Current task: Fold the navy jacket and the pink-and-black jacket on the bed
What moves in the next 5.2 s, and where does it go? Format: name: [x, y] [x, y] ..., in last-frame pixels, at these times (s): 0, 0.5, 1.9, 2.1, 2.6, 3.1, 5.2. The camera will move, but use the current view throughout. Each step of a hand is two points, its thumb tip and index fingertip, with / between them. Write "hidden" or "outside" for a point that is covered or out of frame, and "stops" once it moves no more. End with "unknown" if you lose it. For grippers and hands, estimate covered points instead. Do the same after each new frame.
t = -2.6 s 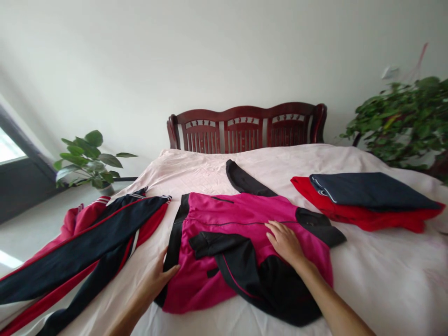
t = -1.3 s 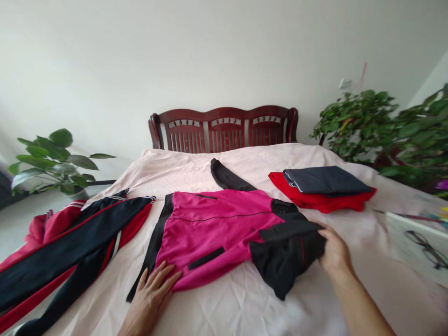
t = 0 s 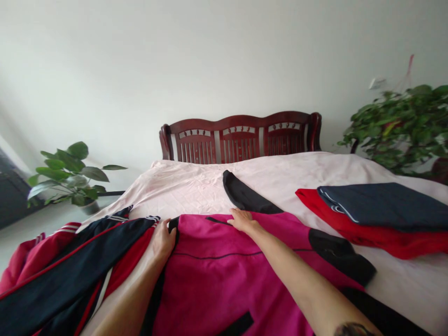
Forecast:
pink-and-black jacket: [242, 266] [245, 264] [253, 289] [253, 288] [251, 291] [245, 299] outside
left hand: [174, 227]/[169, 220] [184, 224]/[186, 218] [182, 331]/[181, 297] outside/[171, 304] outside/[156, 315] outside/[157, 315] outside
right hand: [228, 216]/[230, 209] [222, 218]/[222, 211] [258, 322]/[261, 288] [258, 321]/[261, 288] [259, 322]/[261, 290] outside/[257, 300] outside

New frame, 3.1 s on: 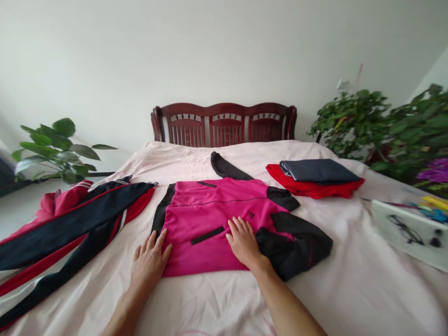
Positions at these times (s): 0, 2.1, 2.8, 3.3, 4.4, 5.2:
pink-and-black jacket: [221, 219] [222, 226] [219, 213] [219, 213] [224, 206] [224, 207]
left hand: [167, 245]/[164, 230] [166, 257]/[172, 234] [165, 206]/[175, 200] [152, 267]/[165, 244] [185, 215]/[187, 217] [192, 195]/[196, 185]
right hand: [228, 234]/[228, 221] [284, 262]/[269, 253] [255, 201]/[257, 203] [246, 204]/[249, 202] [258, 199]/[260, 202] [259, 198]/[259, 200]

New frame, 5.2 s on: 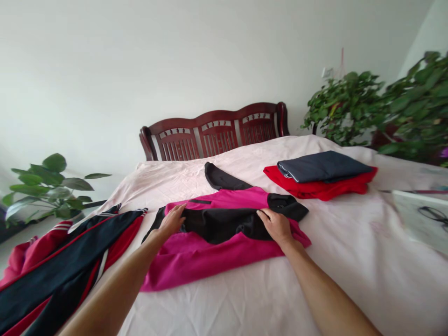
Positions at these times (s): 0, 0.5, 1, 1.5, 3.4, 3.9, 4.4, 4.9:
pink-and-black jacket: [221, 227] [218, 228] [217, 229] [217, 232] [216, 246] [217, 245] stops
left hand: [182, 218]/[187, 205] [169, 199]/[166, 198] [145, 270]/[151, 258] [130, 280]/[137, 273] [116, 287]/[112, 279] [176, 283]/[179, 261] [148, 287]/[155, 268] [148, 286]/[155, 268]
right hand: [259, 211]/[259, 213] [257, 221]/[254, 214] [269, 226]/[262, 224] [285, 235]/[277, 233] [299, 223]/[293, 219] [198, 270]/[197, 250] [248, 247]/[247, 232] [249, 247]/[248, 232]

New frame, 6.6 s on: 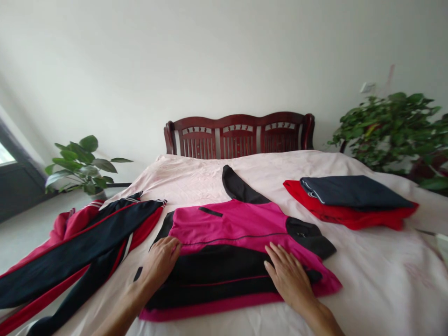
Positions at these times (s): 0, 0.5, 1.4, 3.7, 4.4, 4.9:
left hand: [181, 243]/[182, 248] [196, 240]/[198, 233] [196, 238]/[194, 239] [171, 219]/[176, 220] [192, 236]/[197, 229] [193, 228]/[196, 221]
right hand: [267, 261]/[266, 247] [210, 219]/[206, 215] [207, 218]/[206, 208] [276, 218]/[276, 220] unknown

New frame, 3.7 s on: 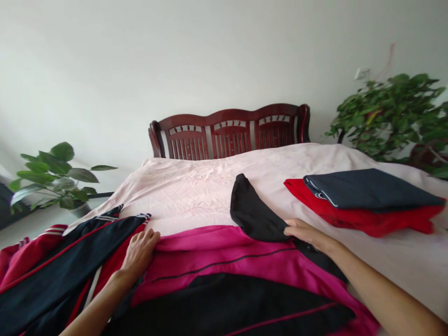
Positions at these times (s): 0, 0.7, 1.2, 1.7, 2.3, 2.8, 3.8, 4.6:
left hand: [152, 242]/[160, 241] [180, 262]/[186, 251] [180, 253]/[184, 242] [212, 259]/[212, 224] [156, 245]/[157, 236] [146, 244]/[147, 236] [152, 251]/[150, 245] [153, 251]/[150, 248]

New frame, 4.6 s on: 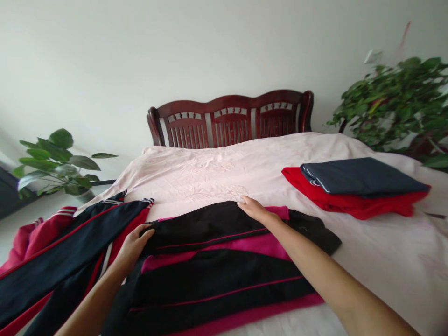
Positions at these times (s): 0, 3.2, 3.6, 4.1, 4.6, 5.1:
left hand: [158, 230]/[155, 228] [150, 217]/[147, 211] [174, 227]/[177, 214] [162, 233]/[165, 222] unknown
right hand: [239, 203]/[238, 199] [261, 206]/[265, 209] [227, 223]/[223, 209] [258, 215]/[254, 206] [216, 257]/[205, 243] [221, 237]/[213, 231]

